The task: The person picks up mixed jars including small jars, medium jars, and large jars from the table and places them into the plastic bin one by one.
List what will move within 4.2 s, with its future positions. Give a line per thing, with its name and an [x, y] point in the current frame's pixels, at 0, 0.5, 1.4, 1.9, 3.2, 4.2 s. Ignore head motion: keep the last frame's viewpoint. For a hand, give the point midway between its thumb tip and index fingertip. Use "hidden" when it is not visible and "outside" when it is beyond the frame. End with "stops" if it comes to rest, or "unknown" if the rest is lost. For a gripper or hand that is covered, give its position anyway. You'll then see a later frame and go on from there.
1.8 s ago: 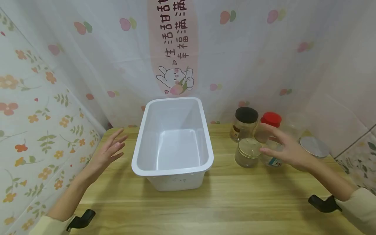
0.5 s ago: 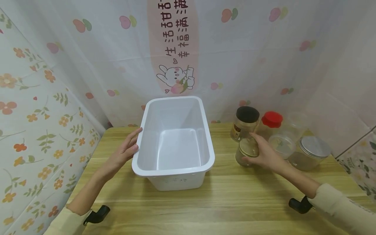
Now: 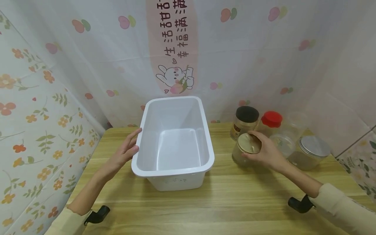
small clear jar with gold lid: [246, 149] [248, 144] [246, 139] [243, 132] [232, 119] [220, 111]
right hand: [247, 145] [249, 139] [247, 134] [243, 128] [231, 115] [221, 107]

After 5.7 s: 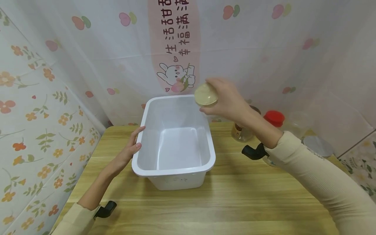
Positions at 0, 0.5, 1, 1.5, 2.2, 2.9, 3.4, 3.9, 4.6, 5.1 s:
small clear jar with gold lid: [206, 99] [200, 100] [196, 103] [191, 107] [188, 130] stops
right hand: [204, 96] [197, 98] [191, 102] [185, 107] [183, 108] [217, 108] [225, 119] [231, 128] [237, 132] [244, 133]

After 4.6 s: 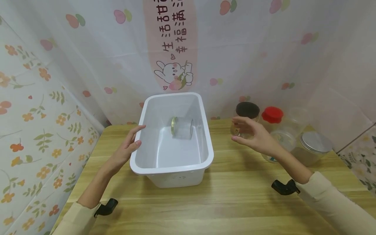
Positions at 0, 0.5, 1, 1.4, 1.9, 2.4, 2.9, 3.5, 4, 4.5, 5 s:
right hand: [236, 130] [242, 130] [251, 130] [259, 130] [268, 130] [274, 131] [280, 132] [281, 136] stops

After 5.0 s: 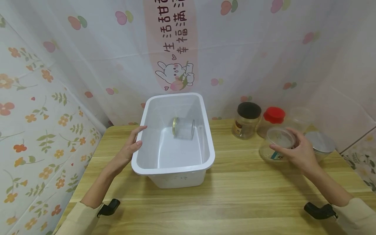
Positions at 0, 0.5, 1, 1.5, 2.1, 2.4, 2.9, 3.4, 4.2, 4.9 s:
clear jar with teal label: [277, 144] [272, 144] [271, 143] [269, 142] [265, 140] [263, 140] [261, 138] [257, 137] [253, 134] [248, 132]
right hand: [283, 137] [277, 136] [276, 136] [272, 135] [268, 134] [265, 134] [263, 132] [259, 129] [255, 127] [250, 126]

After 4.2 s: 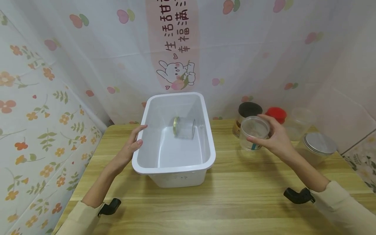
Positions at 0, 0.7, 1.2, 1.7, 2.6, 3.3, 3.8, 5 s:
clear jar with teal label: [254, 134] [249, 132] [246, 131] [242, 130] [237, 124] [234, 121] [232, 114] [219, 102]
right hand: [256, 127] [251, 127] [248, 125] [244, 124] [239, 119] [235, 115] [232, 108] [215, 99]

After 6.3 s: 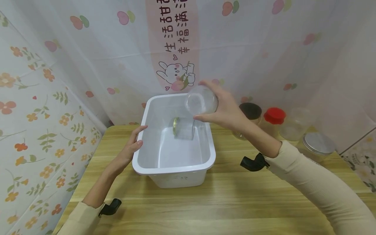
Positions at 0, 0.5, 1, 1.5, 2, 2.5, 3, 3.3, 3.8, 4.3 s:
clear jar with teal label: [201, 103] [193, 108] [187, 114] [178, 157] stops
right hand: [197, 100] [190, 105] [184, 111] [182, 117] [205, 114] [220, 120] [230, 125] [234, 128] [238, 131] [242, 132]

